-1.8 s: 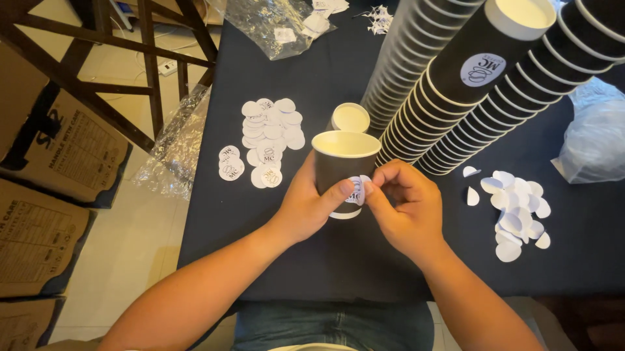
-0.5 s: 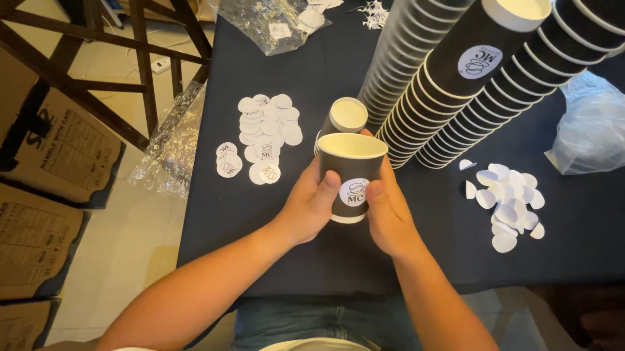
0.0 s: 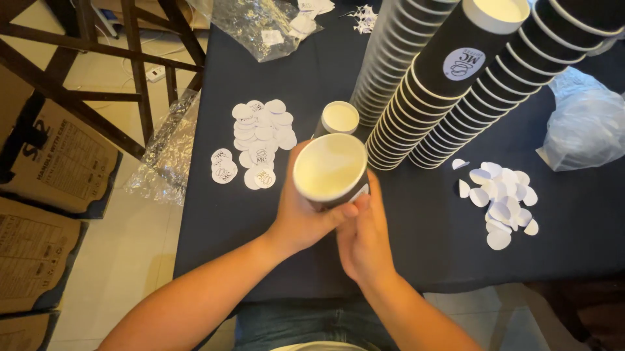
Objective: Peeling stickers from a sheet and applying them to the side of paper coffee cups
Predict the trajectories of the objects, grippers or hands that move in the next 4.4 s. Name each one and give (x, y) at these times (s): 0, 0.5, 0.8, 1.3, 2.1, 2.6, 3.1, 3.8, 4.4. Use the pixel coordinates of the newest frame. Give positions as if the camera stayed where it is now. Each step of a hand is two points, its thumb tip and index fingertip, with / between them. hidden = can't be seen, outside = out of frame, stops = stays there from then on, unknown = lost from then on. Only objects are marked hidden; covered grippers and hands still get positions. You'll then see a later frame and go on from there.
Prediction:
black paper cup with logo sticker: (332, 177) (552, 27) (481, 28) (473, 42) stops
black paper cup: (337, 122) (337, 122) (337, 122) (346, 152) (391, 138) (365, 192) (344, 193) stops
round white MC logo sticker: (264, 177) (264, 177) (264, 177) (264, 177) (264, 177) hidden hidden (334, 159) (345, 153)
left hand: (364, 219)/(330, 143) (350, 178)/(310, 124) (344, 167)/(306, 118) (349, 187)/(333, 146) (346, 183)/(315, 120) (265, 183)/(266, 163) (263, 172)/(263, 158) (334, 176)/(339, 175) (336, 158)/(339, 145)
right hand: (366, 191)/(353, 156) (589, 28)/(615, 27) (462, 28)/(512, 9) (331, 166)/(352, 119) (396, 165)/(435, 138) (355, 223)/(382, 171) (339, 229)/(352, 166) (343, 167)/(337, 157) (343, 156)/(361, 153)

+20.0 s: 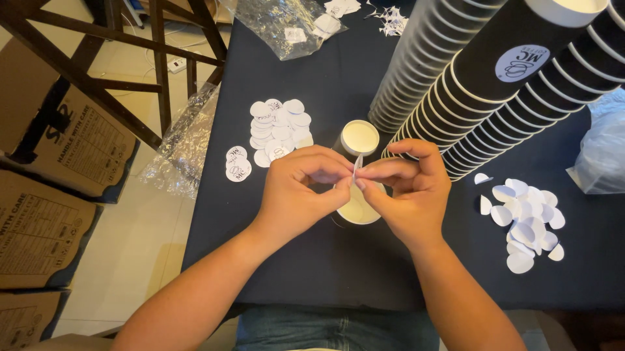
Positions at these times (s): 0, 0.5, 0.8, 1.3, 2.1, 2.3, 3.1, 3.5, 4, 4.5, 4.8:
round white MC logo sticker: (357, 168) (355, 166) (354, 168) (358, 174) (358, 164) (363, 167) (359, 164) (358, 170) (357, 170) (369, 191) (393, 158)
left hand: (353, 182)/(352, 178) (350, 178)/(352, 174) (355, 181)/(354, 179) (348, 181)/(346, 177) (343, 172)/(342, 168) (348, 176)/(347, 157) (360, 175)/(358, 161) (358, 176)/(356, 167) (356, 171)/(360, 168) (358, 178)/(372, 170) (365, 244)/(356, 171)
right hand: (356, 183)/(390, 149) (356, 180)/(393, 145) (359, 182)/(396, 146) (380, 171)/(398, 130) (362, 182)/(403, 127) (366, 176)/(412, 125) (365, 171)/(408, 122) (361, 175)/(405, 129) (368, 173)/(402, 139) (375, 184)/(371, 142) (395, 155)/(389, 135)

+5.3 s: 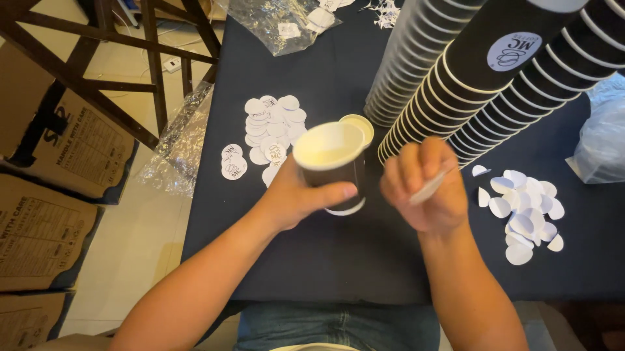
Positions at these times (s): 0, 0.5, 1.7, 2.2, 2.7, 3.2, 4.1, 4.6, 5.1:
black paper cup: (333, 166) (342, 159) (336, 154) (336, 154) (334, 151) (338, 152) (357, 175) (342, 159) (338, 154)
round white MC logo sticker: (428, 188) (397, 178) (348, 171) (346, 170) (346, 165) (347, 171) (355, 195) (344, 171) (341, 167)
left hand: (355, 193)/(346, 140) (334, 185)/(344, 132) (331, 142)/(329, 123) (350, 161)/(331, 130) (344, 151)/(327, 126) (343, 155)/(338, 130) (349, 183)/(358, 137) (353, 173)/(343, 132) (351, 169)/(342, 129)
right hand: (434, 189)/(430, 175) (400, 175)/(401, 169) (355, 167)/(364, 163) (354, 166)/(363, 161) (361, 160)/(360, 155) (363, 166)/(375, 146) (374, 181)/(381, 130) (368, 247)/(433, 187) (339, 274)/(347, 237)

